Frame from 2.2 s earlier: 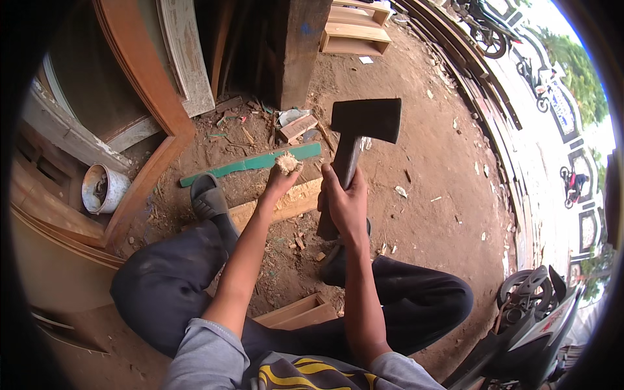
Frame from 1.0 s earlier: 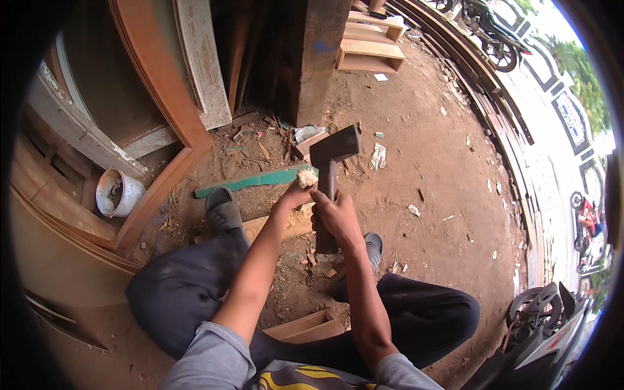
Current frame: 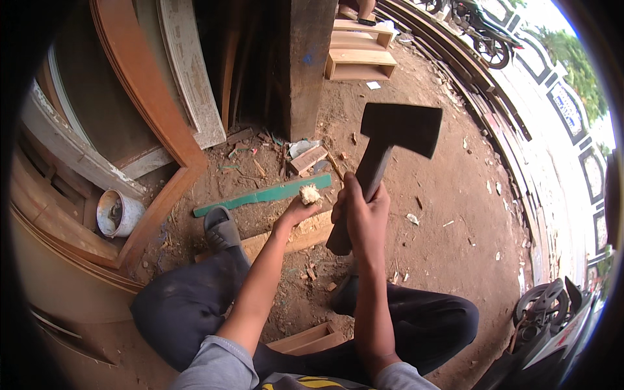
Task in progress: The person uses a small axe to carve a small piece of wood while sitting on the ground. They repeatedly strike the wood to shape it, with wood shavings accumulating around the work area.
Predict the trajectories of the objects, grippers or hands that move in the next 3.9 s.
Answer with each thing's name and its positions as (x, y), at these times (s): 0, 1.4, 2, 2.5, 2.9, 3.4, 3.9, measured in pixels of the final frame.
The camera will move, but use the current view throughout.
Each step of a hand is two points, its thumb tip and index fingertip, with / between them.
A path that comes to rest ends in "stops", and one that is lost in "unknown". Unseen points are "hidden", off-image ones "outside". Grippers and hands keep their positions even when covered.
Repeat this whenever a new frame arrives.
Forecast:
small axe with dark handle: (375, 161) (380, 162) (373, 177) (324, 212) (331, 212) (300, 210) (284, 212)
left hand: (322, 204)/(319, 190) (323, 206)/(320, 196) (324, 205)/(322, 198) (322, 205)/(318, 206) (328, 205)/(321, 208) (308, 199)/(301, 196) (295, 209)/(295, 198)
right hand: (349, 181)/(349, 191) (352, 182)/(351, 190) (352, 197)/(353, 207) (313, 225)/(318, 230) (319, 226)/(322, 232) (292, 227)/(300, 229) (276, 230)/(287, 229)

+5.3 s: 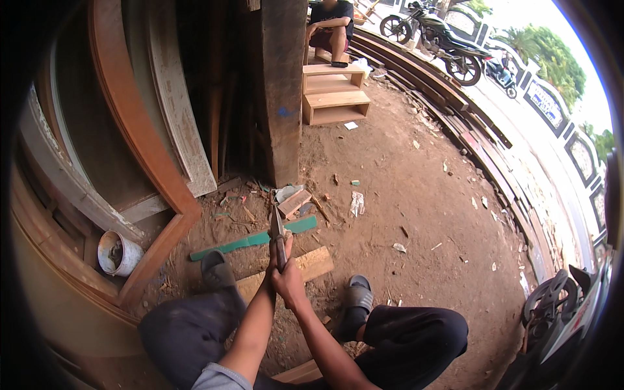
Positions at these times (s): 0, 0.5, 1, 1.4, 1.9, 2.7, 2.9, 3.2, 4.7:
small axe with dark handle: (280, 247) (286, 249) (286, 248) (303, 250) (321, 274) (317, 273) (314, 263) (309, 265) (315, 257)
chisel with frayed wooden handle: hidden hidden hidden (288, 248) (271, 250) (278, 266) stops
left hand: (287, 246)/(286, 235) (291, 239)/(286, 233) (291, 240)/(290, 239) (295, 250)/(292, 248) (283, 248)/(279, 251) (279, 270)/(278, 265) (285, 270)/(277, 267) (286, 271)/(277, 265) (280, 273)/(278, 270)
right hand: (276, 268)/(284, 267) (280, 266)/(289, 265) (281, 264)/(289, 265) (293, 262)/(296, 267) (314, 280)/(314, 285) (311, 282)/(311, 288) (308, 275)/(309, 280) (308, 279)/(310, 282) (309, 271)/(312, 271)

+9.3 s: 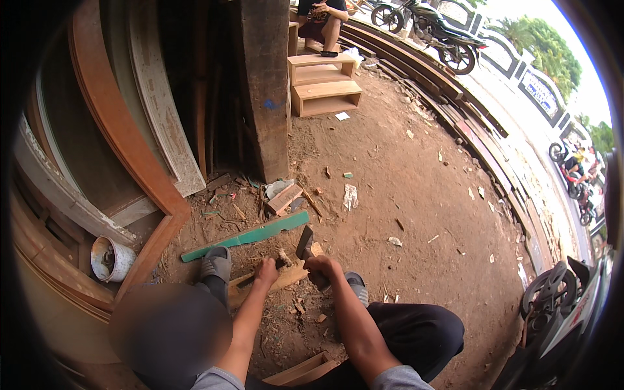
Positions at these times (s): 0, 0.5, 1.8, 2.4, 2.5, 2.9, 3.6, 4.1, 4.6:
small axe with dark handle: (309, 255) (310, 255) (309, 221) (262, 234) (263, 221) (278, 240) (277, 239) (288, 201) (289, 240)
chisel with frayed wooden handle: (270, 266) (273, 265) (272, 243) hidden hidden hidden (272, 244) stops
left hand: (274, 270)/(272, 265) (277, 269)/(273, 265) (283, 236)/(281, 233) (280, 240)/(280, 237) (281, 236)/(283, 231) (288, 238)/(288, 236) (285, 240)/(284, 236) (287, 235)/(287, 227) (286, 238)/(285, 233)
right hand: (307, 269)/(310, 271) (308, 272)/(310, 275) (301, 243)/(308, 248) (259, 258)/(271, 258) (258, 250)/(270, 249) (275, 257)/(286, 259) (273, 258)/(285, 261) (277, 233)/(287, 238) (283, 257)/(292, 264)

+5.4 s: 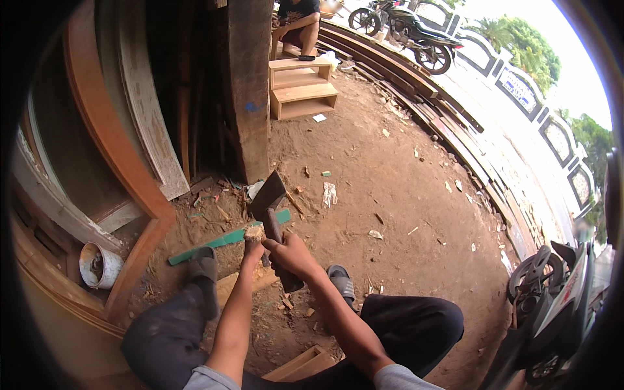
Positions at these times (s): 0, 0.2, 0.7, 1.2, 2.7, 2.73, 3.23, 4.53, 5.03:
small axe with dark handle: (272, 223) (266, 213) (262, 239) (288, 263) (288, 277) (288, 277) (283, 266) stops
chisel with frayed wooden handle: (255, 240) (253, 241) (247, 243) (255, 244) (283, 248) (282, 248) (253, 246) (251, 245) (256, 238)
left hand: (267, 236)/(267, 238) (269, 234)/(270, 235) (257, 241)/(257, 248) (269, 241)/(265, 240) (288, 250)/(285, 242) (287, 250)/(283, 243) (264, 240)/(260, 240) (263, 235)/(258, 236) (262, 238)/(257, 231)
right hand: (266, 242)/(272, 248) (257, 237)/(264, 240) (257, 248)/(260, 257) (281, 263)/(281, 269) (278, 276)/(282, 281) stops

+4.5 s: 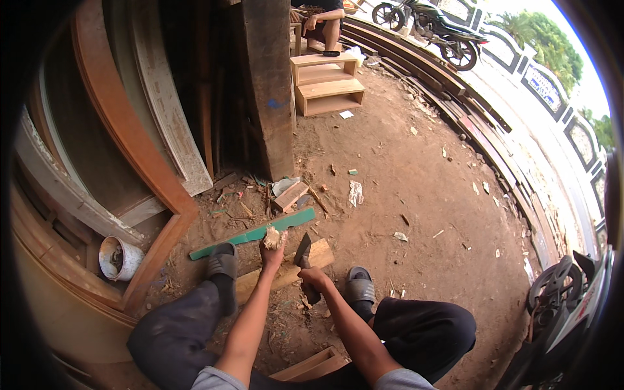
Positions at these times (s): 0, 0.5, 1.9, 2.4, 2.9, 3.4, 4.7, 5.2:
small axe with dark handle: (305, 265) (305, 266) (307, 267) (316, 254) (294, 233) (296, 213) (362, 208) (321, 207)
chisel with frayed wooden handle: (273, 244) (278, 237) (280, 232) (283, 237) (283, 237) (288, 235) (296, 234) (291, 239)
left hand: (285, 234)/(280, 234) (285, 237)/(280, 229) (283, 234)/(273, 226) (291, 236)/(288, 232) (291, 230)/(287, 226) (299, 232)/(297, 225) (307, 234)/(302, 224) (305, 238)/(301, 233)
right hand: (302, 273)/(302, 279) (303, 275)/(303, 280) (301, 278)/(304, 282) (307, 261)/(310, 266) (288, 248)/(299, 250) (287, 235)/(298, 240) (346, 220)/(349, 226) (309, 232)/(314, 235)

